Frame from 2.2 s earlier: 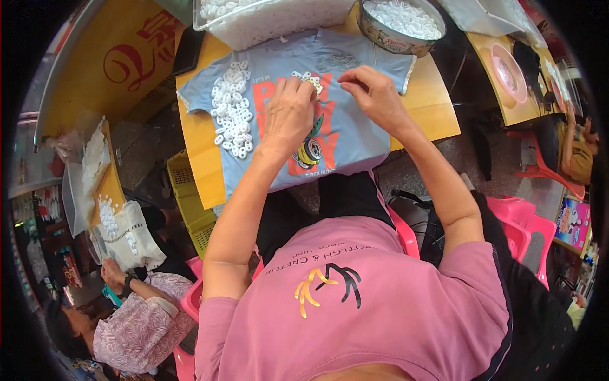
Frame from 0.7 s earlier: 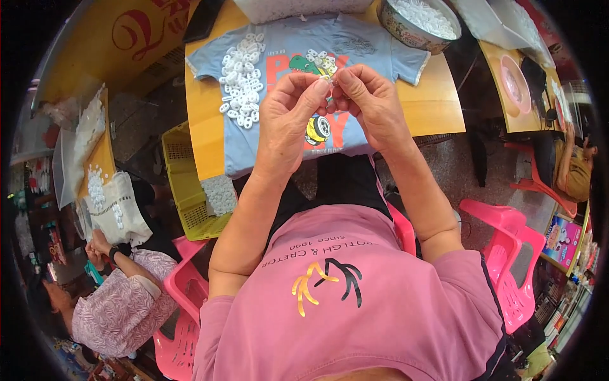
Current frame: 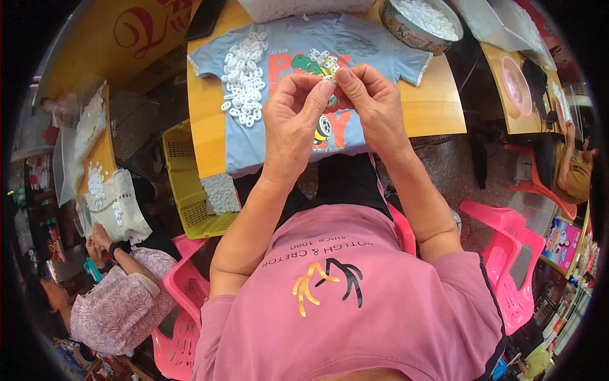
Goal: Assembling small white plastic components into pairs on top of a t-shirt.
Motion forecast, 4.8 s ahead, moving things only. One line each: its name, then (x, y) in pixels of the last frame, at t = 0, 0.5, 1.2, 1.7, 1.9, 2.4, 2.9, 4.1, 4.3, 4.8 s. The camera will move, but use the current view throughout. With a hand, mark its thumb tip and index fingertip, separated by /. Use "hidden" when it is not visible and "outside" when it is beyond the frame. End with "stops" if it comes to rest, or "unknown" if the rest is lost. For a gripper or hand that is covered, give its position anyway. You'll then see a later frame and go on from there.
small white plastic insert: (329, 78) (327, 78) (324, 78) (323, 78) (326, 80) (328, 86) (330, 103) (250, 125) (264, 107) (278, 103)
white oval plastic shell: hidden hidden hidden hidden hidden hidden hidden (277, 96) (286, 93) (296, 92)
left hand: (327, 84)/(326, 84) (326, 84)/(326, 85) (323, 83)/(323, 82) (321, 84)/(321, 84) (321, 85)/(321, 84) (328, 90)/(327, 92) (328, 106)/(329, 110) (248, 131)/(249, 129) (262, 114)/(265, 111) (275, 108)/(276, 103)
right hand: (343, 73)/(333, 80) (338, 76)/(333, 82) (342, 74)/(332, 79) (337, 77)/(330, 81) (336, 81)/(336, 85) (336, 90)/(343, 90) (336, 104)/(344, 105) (284, 97)/(278, 87) (296, 89)/(286, 84) (303, 98)/(295, 84)

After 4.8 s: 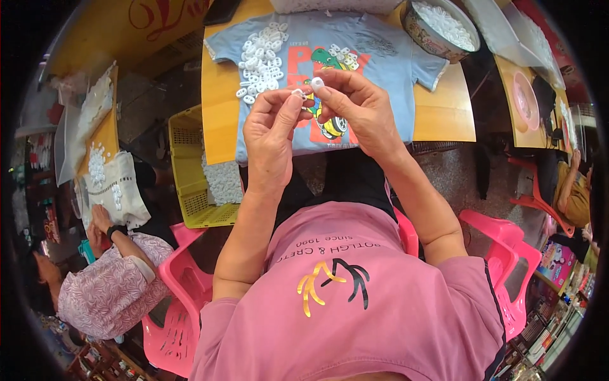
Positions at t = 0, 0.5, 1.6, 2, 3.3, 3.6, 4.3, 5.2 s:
small white plastic insert: (298, 92) (302, 93) (319, 87) (317, 87) (321, 88) (320, 92) hidden hidden
white oval plastic shell: (317, 84) (319, 86) (336, 83) (338, 89) (331, 84) (325, 88) (300, 117) hidden
left hand: (294, 97)/(296, 92) (298, 98)/(299, 93) (317, 91)/(318, 88) (315, 89)/(317, 88) (322, 93)/(319, 94) (321, 96)/(317, 98) (294, 116)/(322, 110) (199, 163)/(188, 157)
right hand: (324, 90)/(316, 76) (333, 89)/(323, 80) (344, 90)/(336, 69) (341, 98)/(336, 90) (337, 92)/(334, 79) (333, 94)/(329, 83) (313, 118)/(313, 75) (377, 60)/(379, 56)

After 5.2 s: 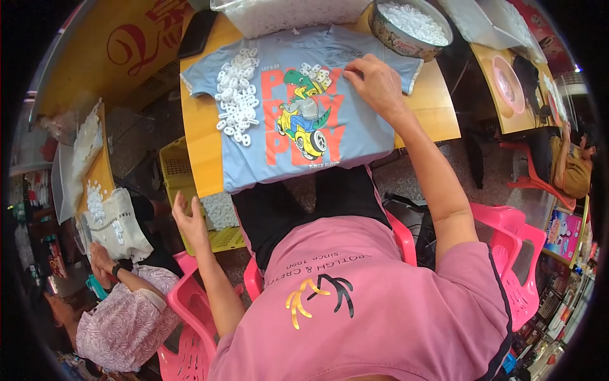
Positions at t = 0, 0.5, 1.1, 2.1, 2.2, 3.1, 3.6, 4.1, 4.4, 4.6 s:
small white plastic insert: hidden hidden hidden (329, 88) (329, 88) (332, 98) (328, 97) (328, 98) (328, 101) (320, 101)
left hand: (193, 195)/(181, 189) (207, 185)/(199, 174) (305, 86)/(305, 82) (325, 89)/(326, 90) (325, 90)/(326, 91) (332, 102)/(328, 99) (329, 103)/(326, 102) (328, 104)/(325, 103) (328, 107)/(324, 104) (323, 107)/(321, 104)
right hand: (352, 72)/(353, 67) (354, 68)/(357, 64) (359, 80)/(357, 76) (340, 86)/(335, 81) (339, 88)/(334, 82) (353, 91)/(340, 95) (352, 92)/(339, 96) (346, 94)/(335, 97) (341, 97)/(335, 99) (331, 99)/(327, 103)

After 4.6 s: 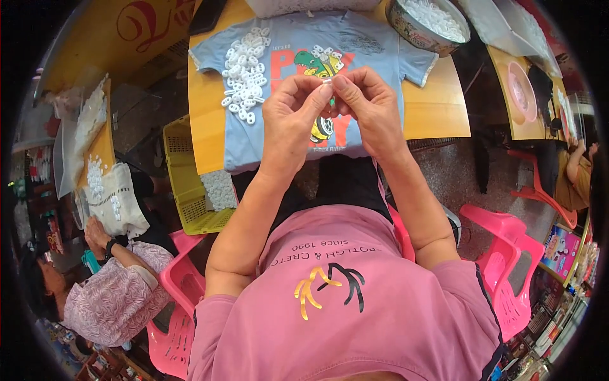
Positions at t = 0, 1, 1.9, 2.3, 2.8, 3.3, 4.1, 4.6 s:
small white plastic insert: (327, 82) (321, 92) (231, 145) (229, 144) (257, 110) (263, 109) (263, 108) (269, 102)
white oval plastic shell: hidden hidden (248, 118) (258, 108) (275, 102) (281, 98) (281, 98) (289, 92)
left hand: (330, 87)/(329, 85) (322, 94)/(321, 96) (231, 151)/(230, 147) (227, 149)/(227, 147) (255, 118)/(256, 115) (263, 116)/(264, 114) (263, 114)/(264, 113) (270, 109)/(268, 107)
right hand: (339, 80)/(335, 85) (335, 95)/(339, 94) (253, 121)/(255, 114) (263, 109)/(258, 99) (288, 100)/(272, 92) (290, 102)/(281, 89) (291, 102)/(282, 89) (304, 91)/(286, 83)

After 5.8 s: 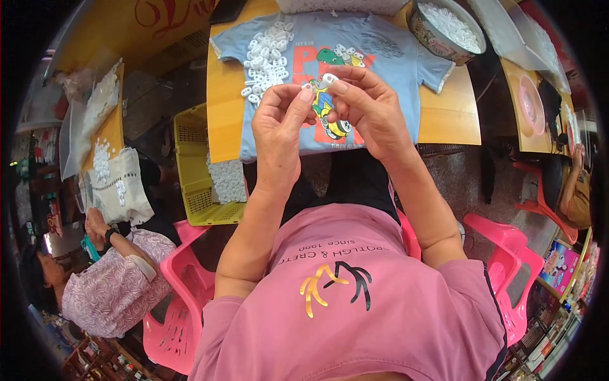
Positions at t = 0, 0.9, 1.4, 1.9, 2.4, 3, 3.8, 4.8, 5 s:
white oval plastic shell: (329, 80) (324, 80) (323, 81) (321, 83) (315, 87) (307, 99) (294, 107) hidden hidden
left hand: (307, 93)/(305, 91) (311, 94)/(306, 94) (310, 92)/(305, 95) (310, 97)/(305, 99) (311, 97)/(308, 98) (292, 101)/(305, 87) (284, 115)/(308, 102) (207, 180)/(189, 174) (206, 172)/(191, 163)
right hand: (339, 83)/(329, 71) (330, 83)/(330, 75) (331, 84)/(328, 75) (328, 91)/(328, 78) (325, 95)/(323, 82) (323, 94)/(313, 77) (309, 111)/(313, 65) (385, 57)/(386, 52) (372, 49)/(373, 46)

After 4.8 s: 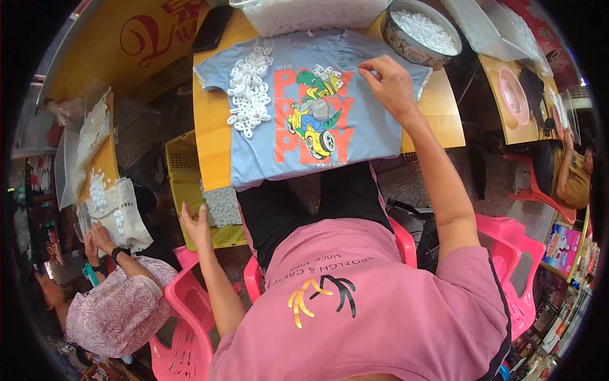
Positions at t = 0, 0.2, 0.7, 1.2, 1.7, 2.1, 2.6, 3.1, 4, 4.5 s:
white oval plastic shell: hidden hidden hidden hidden hidden hidden (239, 118) (256, 117) (280, 123) (280, 123)
left hand: (202, 205)/(184, 199) (201, 197)/(185, 189) (204, 185)/(191, 173) (222, 145)/(220, 133) (235, 121)/(235, 113) (234, 121)/(232, 116) (237, 122)/(238, 112) (259, 122)/(256, 112) (309, 79)/(307, 75) (308, 82)/(307, 74)
right hand: (364, 71)/(364, 66) (351, 65)/(352, 61) (348, 60)/(351, 56) (361, 53)/(361, 47) (357, 69)/(360, 66) (356, 67)/(358, 63) (363, 64)/(358, 55) (367, 84)/(368, 83) (368, 91)/(370, 90) (364, 94)/(368, 91)

